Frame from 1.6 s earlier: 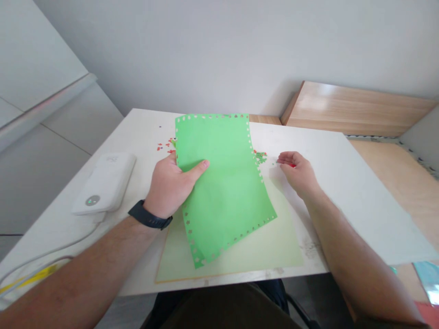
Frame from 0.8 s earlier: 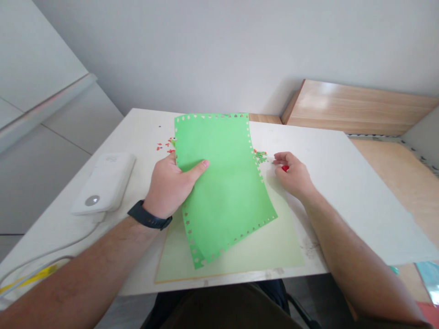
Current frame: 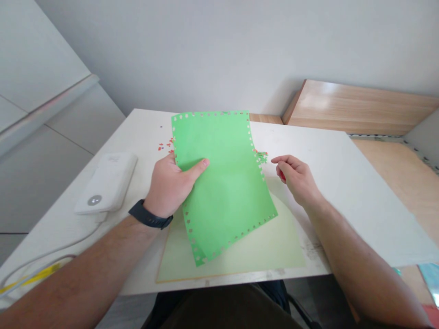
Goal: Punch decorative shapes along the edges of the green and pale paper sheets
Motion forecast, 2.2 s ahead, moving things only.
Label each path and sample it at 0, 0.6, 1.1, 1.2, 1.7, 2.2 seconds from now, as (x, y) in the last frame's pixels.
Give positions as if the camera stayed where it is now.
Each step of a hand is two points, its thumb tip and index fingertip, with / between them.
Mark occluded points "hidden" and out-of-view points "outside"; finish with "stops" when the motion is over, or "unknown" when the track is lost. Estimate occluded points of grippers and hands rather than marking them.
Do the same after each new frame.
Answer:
green paper sheet with punched edges: (220, 181) (221, 178) (226, 170) (228, 173) (223, 185) (224, 187)
red craft punch with eyes: (282, 174) (279, 181) (280, 176) (281, 174) (288, 167) (317, 156)
left hand: (207, 163)/(200, 153) (209, 161)/(201, 150) (213, 159)/(213, 152) (215, 160)/(215, 155) (216, 165)/(214, 155) (214, 170)/(213, 162)
right hand: (279, 164)/(272, 163) (271, 170)/(268, 173) (271, 165)/(273, 174) (271, 167)/(272, 175) (281, 166)/(281, 162) (307, 156)/(310, 155)

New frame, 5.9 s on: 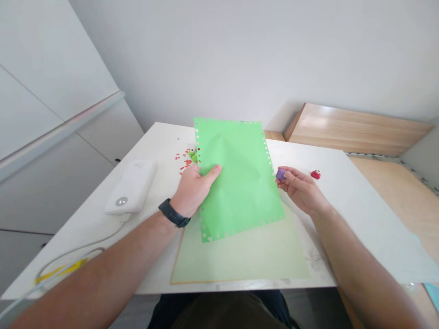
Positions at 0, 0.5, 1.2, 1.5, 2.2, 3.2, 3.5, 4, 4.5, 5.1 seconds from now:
green paper sheet with punched edges: (236, 176) (234, 174) (232, 171) (232, 171) (232, 172) (232, 172) stops
purple craft punch with eyes: (281, 175) (280, 179) (277, 181) (276, 182) (277, 182) (277, 184) (275, 186) stops
right hand: (287, 173)/(281, 170) (281, 179)/(276, 179) (278, 181)/(275, 184) (279, 181)/(274, 184) (280, 179)/(275, 184) (279, 180)/(274, 185) (277, 184)/(272, 187) (274, 190)/(271, 190) (275, 191)/(271, 188) (275, 190)/(271, 186)

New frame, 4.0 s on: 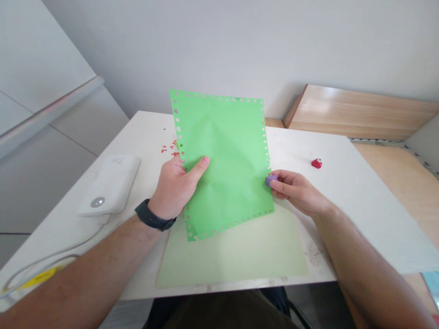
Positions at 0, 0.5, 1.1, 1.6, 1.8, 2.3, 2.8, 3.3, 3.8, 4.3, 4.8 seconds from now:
green paper sheet with punched edges: (224, 162) (223, 160) (224, 161) (224, 160) (224, 160) (225, 161) (225, 162) (222, 159) (219, 159) (212, 156) (209, 153)
purple craft punch with eyes: (271, 181) (271, 180) (272, 180) (272, 179) (271, 180) (273, 180) (273, 181) (273, 175) (276, 171) (280, 163) (273, 165)
left hand: (211, 158)/(209, 153) (211, 158)/(210, 152) (211, 158)/(209, 153) (211, 158)/(210, 152) (211, 158)/(210, 152) (212, 159)/(211, 154) (213, 161)/(211, 156) (210, 159)/(208, 153) (208, 157)/(206, 150) (203, 156)/(200, 148) (199, 153)/(196, 147)
right hand: (271, 183)/(268, 183) (271, 184)/(267, 181) (271, 183)/(268, 178) (271, 183)/(267, 178) (270, 184)/(267, 179) (270, 183)/(270, 180) (268, 184)/(270, 182) (272, 179)/(268, 176) (277, 171)/(273, 170) (276, 165)/(276, 162) (271, 167)/(270, 166)

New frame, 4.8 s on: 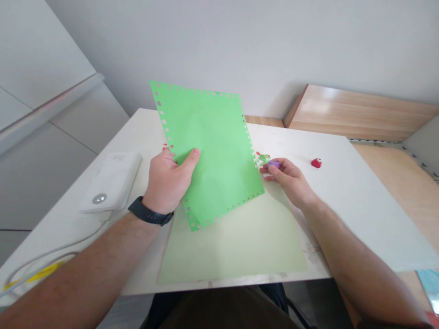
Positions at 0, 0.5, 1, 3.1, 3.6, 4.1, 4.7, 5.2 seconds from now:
green paper sheet with punched edges: (211, 152) (197, 140) (196, 139) hidden (205, 140) (218, 153) stops
purple craft punch with eyes: (274, 164) (280, 164) (280, 163) (307, 166) stops
left hand: (201, 152)/(198, 145) (188, 141)/(183, 135) (187, 142)/(182, 133) unknown
right hand: (272, 166)/(270, 165) (276, 166)/(278, 160) (276, 169)/(278, 157) unknown

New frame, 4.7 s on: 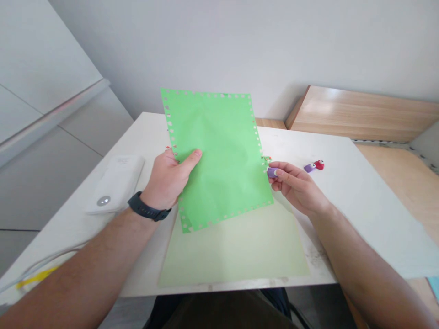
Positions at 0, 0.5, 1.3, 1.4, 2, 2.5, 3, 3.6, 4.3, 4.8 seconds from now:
green paper sheet with punched edges: (217, 156) (217, 155) (217, 156) (217, 155) (217, 155) (217, 154) (218, 149) stops
purple craft punch with eyes: (272, 173) (271, 173) (271, 174) (271, 174) (271, 175) (268, 178) (267, 179) stops
right hand: (277, 172)/(272, 167) (275, 172)/(271, 168) (276, 172)/(272, 169) (276, 172)/(272, 169) (276, 173)/(272, 169) (271, 177)/(267, 171) (267, 184)/(264, 175) (267, 185)/(265, 175) (265, 188)/(263, 180) (266, 187)/(265, 179)

